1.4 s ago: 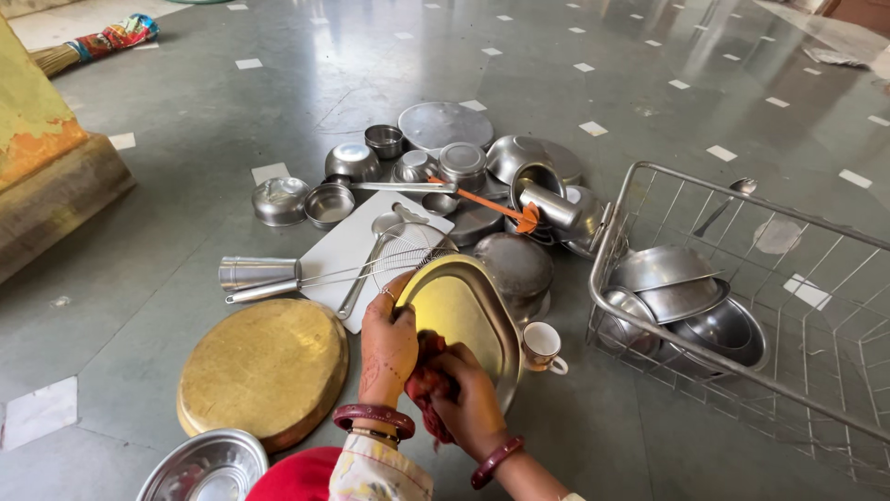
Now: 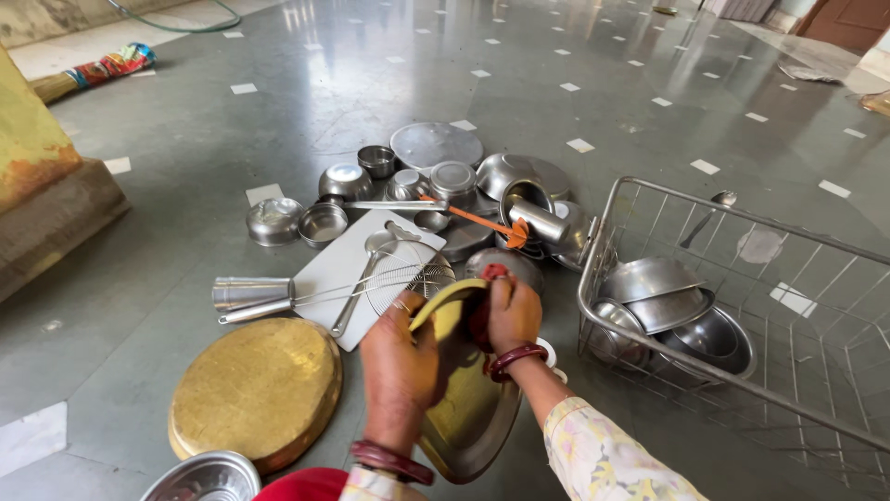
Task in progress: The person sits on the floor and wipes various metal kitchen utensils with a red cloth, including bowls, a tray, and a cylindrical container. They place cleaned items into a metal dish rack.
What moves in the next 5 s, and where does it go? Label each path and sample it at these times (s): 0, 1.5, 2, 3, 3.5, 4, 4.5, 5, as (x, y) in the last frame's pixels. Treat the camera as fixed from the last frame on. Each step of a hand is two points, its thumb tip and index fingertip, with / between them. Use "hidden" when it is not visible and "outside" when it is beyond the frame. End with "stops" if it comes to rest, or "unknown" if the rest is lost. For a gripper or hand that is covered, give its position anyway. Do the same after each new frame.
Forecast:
oval steel tray: (466, 383) (465, 386) (461, 343) (464, 332) (438, 306) (484, 338) (468, 329) (476, 333)
red cloth: (485, 303) (420, 270) (503, 274) (413, 309) (505, 309) (415, 292) (525, 314) (409, 319)
left hand: (427, 321)/(422, 309) (437, 307)/(433, 293) (402, 291)/(394, 279) (371, 288)/(397, 309) (345, 279)/(364, 332) (386, 285)/(410, 321) (387, 278)/(402, 329) (392, 283)/(407, 321)
right hand: (496, 270)/(489, 276) (426, 269)/(439, 264) (515, 248)/(518, 246) (409, 360)/(404, 329) (509, 335)/(510, 312) (407, 329)/(408, 310) (518, 336)/(529, 309) (405, 329)/(408, 300)

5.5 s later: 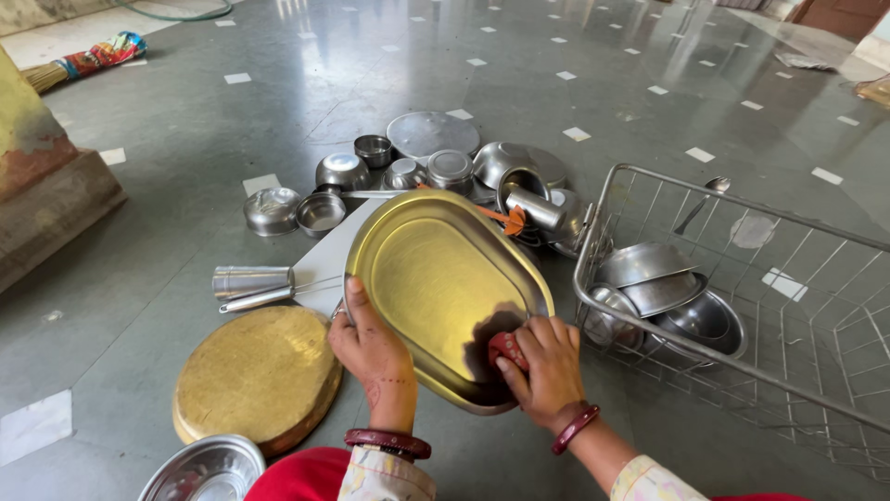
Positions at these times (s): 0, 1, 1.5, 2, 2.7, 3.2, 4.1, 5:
oval steel tray: (448, 299) (462, 328) (431, 295) (445, 304) (532, 332) (540, 324) (505, 314) (506, 320)
red cloth: (506, 349) (469, 261) (461, 362) (462, 379) (608, 266) (445, 315) (568, 281) (574, 288)
left hand: (346, 276)/(376, 319) (395, 283)/(399, 284) (334, 291)/(366, 310) (339, 318)/(364, 314) (397, 282)/(425, 308) (411, 287)/(448, 303) (394, 286)/(426, 294) (403, 288)/(434, 301)
right hand: (496, 360)/(513, 341) (468, 264)/(475, 247) (465, 374)/(472, 354) (475, 373)/(452, 348) (601, 274)/(592, 239) (443, 333)/(445, 301) (566, 262)/(581, 252) (576, 276)/(584, 259)

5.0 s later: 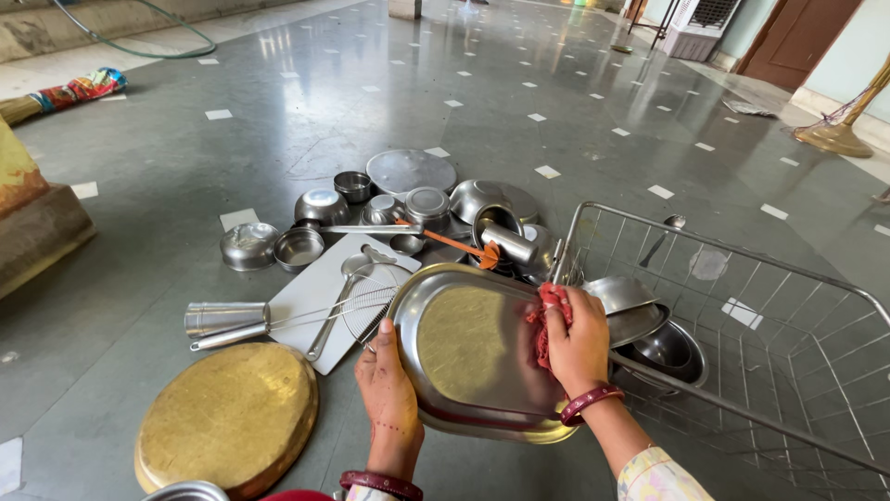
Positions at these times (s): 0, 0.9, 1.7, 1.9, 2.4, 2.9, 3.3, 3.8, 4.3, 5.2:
red cloth: (548, 317) (423, 362) (439, 356) (456, 373) (569, 325) (373, 330) (487, 287) (537, 340) (414, 323) (437, 354)
left hand: (383, 321)/(413, 333) (365, 327)/(401, 328) (360, 342)/(391, 336) (363, 340)/(393, 336) (368, 329)/(400, 328) (388, 332)/(401, 330) (375, 335)/(408, 342) (372, 335)/(403, 337) (376, 332)/(408, 346) (352, 348)/(385, 340)
right hand: (550, 306)/(557, 289) (425, 405)/(412, 361) (437, 372)/(438, 347) (456, 393)/(459, 359) (562, 330)/(578, 310) (377, 345)/(378, 323) (489, 274)/(497, 265) (532, 347)/(546, 329) (416, 339)/(418, 308) (445, 373)/(432, 344)

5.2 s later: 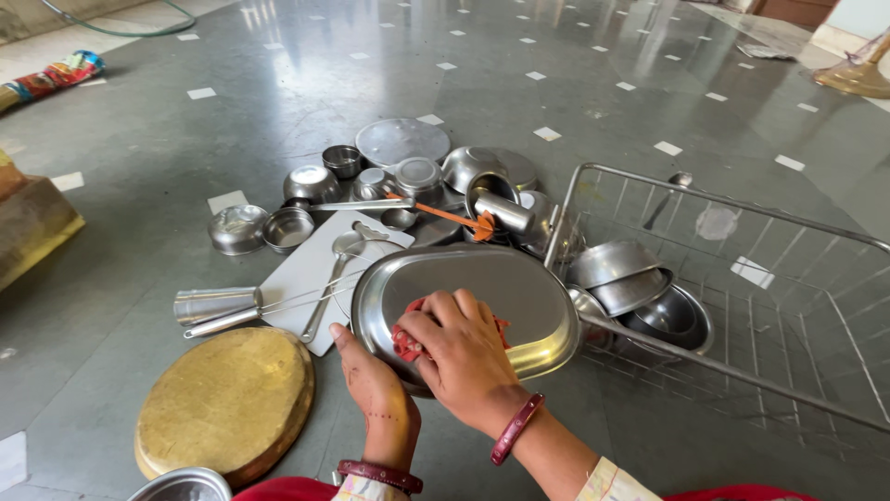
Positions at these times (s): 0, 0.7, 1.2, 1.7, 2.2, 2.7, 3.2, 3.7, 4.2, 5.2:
oval steel tray: (466, 315) (438, 311) (454, 312) (451, 312) (456, 319) (423, 269) (438, 315) (469, 321) (469, 314) (454, 302)
red cloth: (413, 334) (447, 309) (357, 341) (435, 263) (545, 294) (570, 290) (586, 286) (608, 250) (410, 309) (462, 322)
left hand: (329, 330)/(366, 321) (304, 320)/(352, 316) (313, 321)/(372, 326) (342, 315)/(383, 319) (340, 321)/(374, 315) (273, 330)/(311, 305) (271, 323)/(332, 299) (379, 329)/(382, 327) (363, 315)/(386, 305) (364, 315)/(370, 304)
right hand: (423, 353)/(408, 324) (452, 303)/(448, 286) (355, 341)/(355, 321) (427, 233)/(438, 226) (547, 265)/(559, 268) (551, 232)/(533, 233) (580, 279)/(556, 272) (592, 229)/(606, 216) (416, 371)/(400, 330) (450, 365)/(452, 314)

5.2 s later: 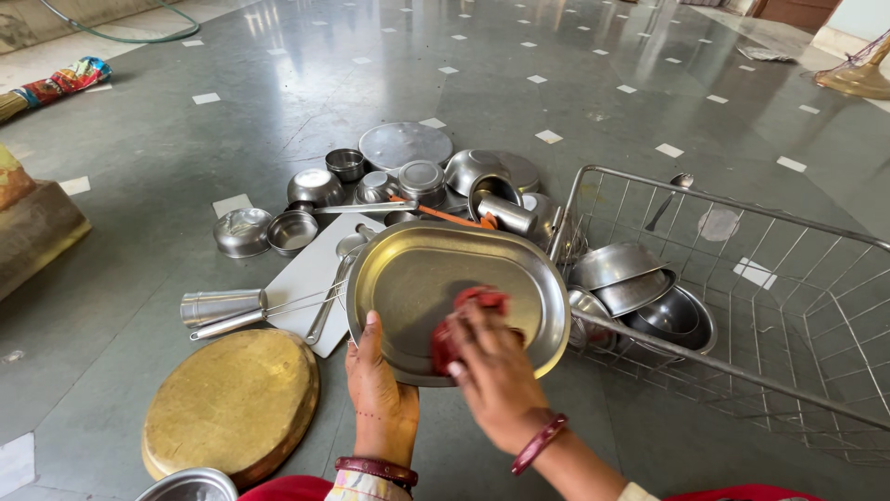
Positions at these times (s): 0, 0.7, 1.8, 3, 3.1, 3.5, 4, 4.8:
oval steel tray: (458, 303) (474, 323) (473, 323) (522, 218) (609, 200) (626, 250) (625, 259) (608, 265)
red cloth: (466, 323) (421, 350) (435, 268) (575, 308) (639, 267) (664, 265) (682, 269) (538, 253)
left hand: (370, 316)/(375, 305) (362, 316)/(404, 323) (363, 315)/(392, 304) (383, 300)/(427, 270) (401, 300)/(445, 274) (477, 301)/(496, 280) (491, 309)/(509, 295) (450, 314)/(467, 311)
right hand: (454, 366)/(455, 315) (434, 378)/(400, 352) (447, 290)/(428, 265) (548, 304)/(561, 297) (602, 255)/(619, 254) (659, 234)/(657, 229) (663, 237)/(674, 249) (532, 250)/(533, 237)

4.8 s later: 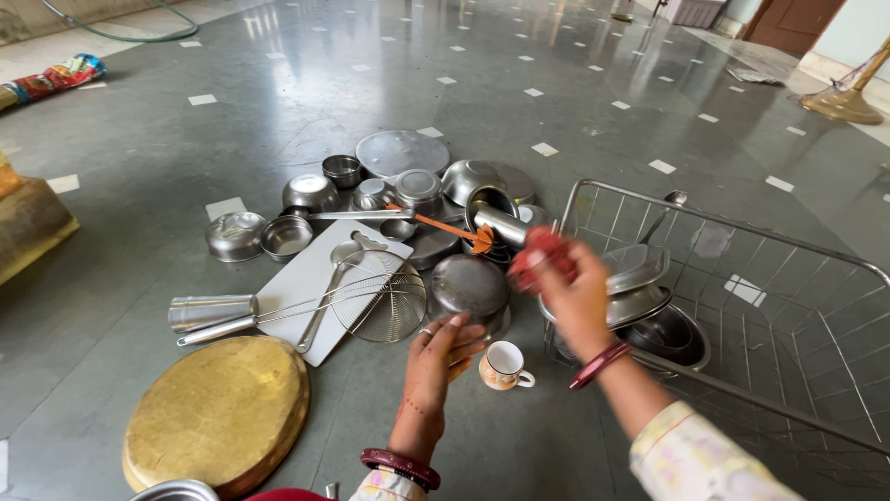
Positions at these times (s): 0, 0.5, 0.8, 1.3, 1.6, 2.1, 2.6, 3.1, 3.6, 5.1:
red cloth: (542, 260) (440, 357) (386, 386) (351, 404) (344, 405) (435, 314) (380, 316) (412, 386) (410, 390) (478, 360)
shallow rimmed steel bowl: (175, 494) (175, 494) (175, 494) outside outside (354, 342) (392, 344) (406, 383) (415, 359) (486, 336)
left hand: (453, 320)/(469, 317) (335, 289)/(339, 289) (247, 297)/(238, 308) (143, 492)/(126, 493) (124, 471)/(129, 462) (333, 298)/(325, 294) (374, 312)/(371, 307) (396, 336)/(399, 324) (392, 324)/(388, 318) (472, 336)/(460, 305)
right hand: (537, 257)/(538, 244) (429, 347)/(431, 336) (375, 377)/(377, 363) (339, 393)/(341, 383) (333, 392)/(335, 380) (458, 289)/(443, 282) (384, 341)/(385, 310) (430, 377)/(415, 356) (430, 428)/(405, 375) (477, 388)/(469, 351)

